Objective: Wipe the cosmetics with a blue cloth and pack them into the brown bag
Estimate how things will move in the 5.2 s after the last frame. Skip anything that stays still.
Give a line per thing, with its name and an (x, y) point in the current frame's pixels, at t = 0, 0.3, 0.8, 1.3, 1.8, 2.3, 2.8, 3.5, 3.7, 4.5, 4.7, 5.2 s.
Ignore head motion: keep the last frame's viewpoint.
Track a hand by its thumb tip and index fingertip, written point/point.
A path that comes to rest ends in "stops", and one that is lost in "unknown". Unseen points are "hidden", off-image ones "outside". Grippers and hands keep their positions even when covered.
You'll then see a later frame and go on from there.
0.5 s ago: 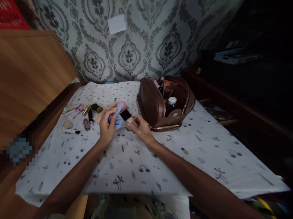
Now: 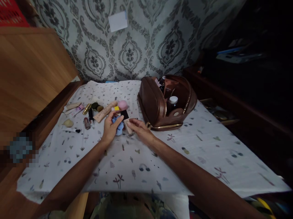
blue cloth: (119, 126) (122, 127) (121, 125) (124, 132) (124, 129) (125, 124) (124, 132) (120, 137) (118, 133) (119, 137) (119, 136) (137, 126)
foundation bottle with black cap: (127, 121) (133, 115) (132, 118) (133, 117) (133, 116) (130, 122) (128, 121) (129, 121) (126, 123) (125, 122) (129, 119) (154, 110)
left hand: (123, 115)/(121, 112) (123, 116)/(124, 116) (123, 117)/(124, 115) (132, 128)/(129, 126) (132, 129)/(127, 125) (129, 113)/(127, 116) (128, 122)/(127, 124) (122, 140)/(125, 131) (118, 133)/(123, 127) (121, 137)/(124, 130) (120, 130)/(119, 123) (144, 122)/(138, 116)
right hand: (126, 122)/(124, 122) (131, 118)/(133, 117) (131, 118)/(131, 119) (134, 116)/(133, 118) (136, 112)/(133, 116) (130, 119)/(130, 120) (132, 116)/(130, 120) (129, 121)/(130, 118) (126, 123)/(128, 120) (130, 122)/(128, 122) (134, 119)/(132, 115) (151, 110)/(153, 103)

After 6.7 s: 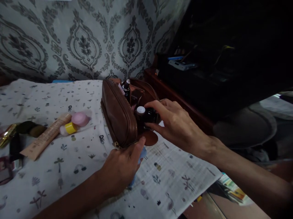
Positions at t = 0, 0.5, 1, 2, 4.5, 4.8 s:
blue cloth: (141, 156) (141, 156) (140, 157) (120, 126) hidden (123, 140)
brown leather cosmetics bag: (130, 113) (130, 113) (130, 113) (129, 120) (130, 117) (134, 115)
left hand: (139, 155)/(146, 138) (139, 155)/(145, 139) (137, 154)/(143, 138) (140, 110)/(143, 109) (143, 117)/(141, 117) (138, 125)/(133, 125)
right hand: (149, 120)/(144, 110) (148, 123)/(143, 111) (147, 121)/(149, 113) (154, 124)/(145, 117) (152, 119)/(151, 92) (150, 123)/(154, 110)

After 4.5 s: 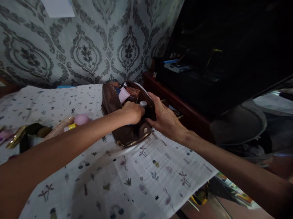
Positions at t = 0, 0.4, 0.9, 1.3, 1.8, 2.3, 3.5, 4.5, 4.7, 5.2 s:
blue cloth: hidden (121, 136) (117, 140) (117, 141) (123, 122) (127, 133) (79, 140) (75, 145) (76, 149) (98, 143)
brown leather cosmetics bag: (129, 117) (133, 114) (131, 114) (131, 113) (131, 112) (132, 111) (131, 115) stops
pink rounded container: (82, 120) (82, 120) (82, 120) (82, 120) (82, 120) (82, 120) (84, 121) (90, 138) (91, 144) (92, 144)
left hand: (141, 117)/(139, 117) (134, 122)/(130, 123) (130, 121)/(128, 125) (133, 121)/(136, 125) (116, 141)/(135, 138) (127, 146)/(131, 145) (80, 119)/(81, 117) (84, 135)/(83, 137) (84, 141)/(84, 143) (101, 146)/(101, 137)
right hand: (149, 118)/(147, 93) (147, 121)/(151, 110) (146, 122)/(149, 106) (146, 120)/(150, 101) stops

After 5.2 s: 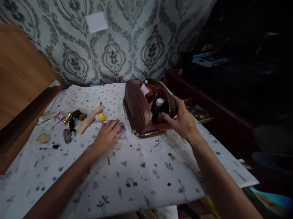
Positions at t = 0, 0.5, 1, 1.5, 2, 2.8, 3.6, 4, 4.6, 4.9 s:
blue cloth: (120, 129) (115, 129) (110, 129) (107, 140) (108, 136) (111, 147) (155, 117) (148, 121) (139, 126) (140, 125)
pink rounded container: (115, 130) (115, 131) (115, 131) (114, 132) (115, 132) (123, 131) (164, 112) hidden hidden hidden
left hand: (123, 132)/(123, 125) (120, 121)/(119, 127) (111, 114)/(114, 119) (108, 127)/(111, 127) (115, 139)/(117, 125) (122, 133)/(126, 121) (165, 114)/(161, 106) unknown

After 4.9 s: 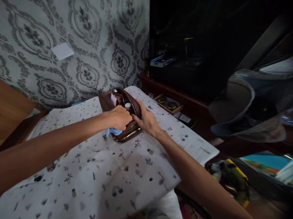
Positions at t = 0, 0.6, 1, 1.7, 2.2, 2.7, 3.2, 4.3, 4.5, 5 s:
blue cloth: (114, 131) (114, 129) (115, 132) (121, 129) (119, 132) (118, 132) (117, 131) (107, 137) (106, 130) (103, 115)
left hand: (124, 124)/(123, 124) (125, 125)/(122, 125) (128, 124)/(128, 126) (119, 140)/(129, 131) (123, 137)/(128, 131) (124, 137)/(127, 131) (120, 136)/(125, 130) (104, 121)/(115, 119) (103, 114)/(114, 109) (106, 100)/(115, 98)
right hand: (134, 115)/(135, 99) (133, 115)/(135, 100) (131, 116)/(134, 100) (131, 117)/(136, 100) (123, 123)/(127, 122) (124, 123)/(128, 124) (124, 123)/(129, 125) (137, 134)/(130, 131) (126, 151)/(122, 152) unknown

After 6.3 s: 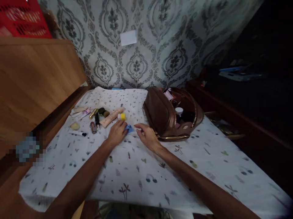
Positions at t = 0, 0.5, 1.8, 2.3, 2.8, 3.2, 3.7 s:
blue cloth: (130, 128) (112, 119) (123, 130) (127, 131) (121, 131) (121, 132) (123, 130)
small bottle with yellow cap: (121, 117) (121, 116) (131, 125) (133, 126) (130, 127) (128, 126) (130, 125)
left hand: (126, 128)/(128, 127) (111, 118)/(113, 116) (127, 122)/(129, 122) (130, 126)/(127, 127) (126, 122)/(124, 124) (126, 124)/(125, 121) (126, 120)/(126, 123)
right hand: (137, 130)/(132, 126) (121, 121)/(121, 114) (128, 126)/(132, 125) (135, 121)/(132, 129) (130, 125)/(128, 124) (128, 129)/(132, 122) (128, 128)/(133, 119)

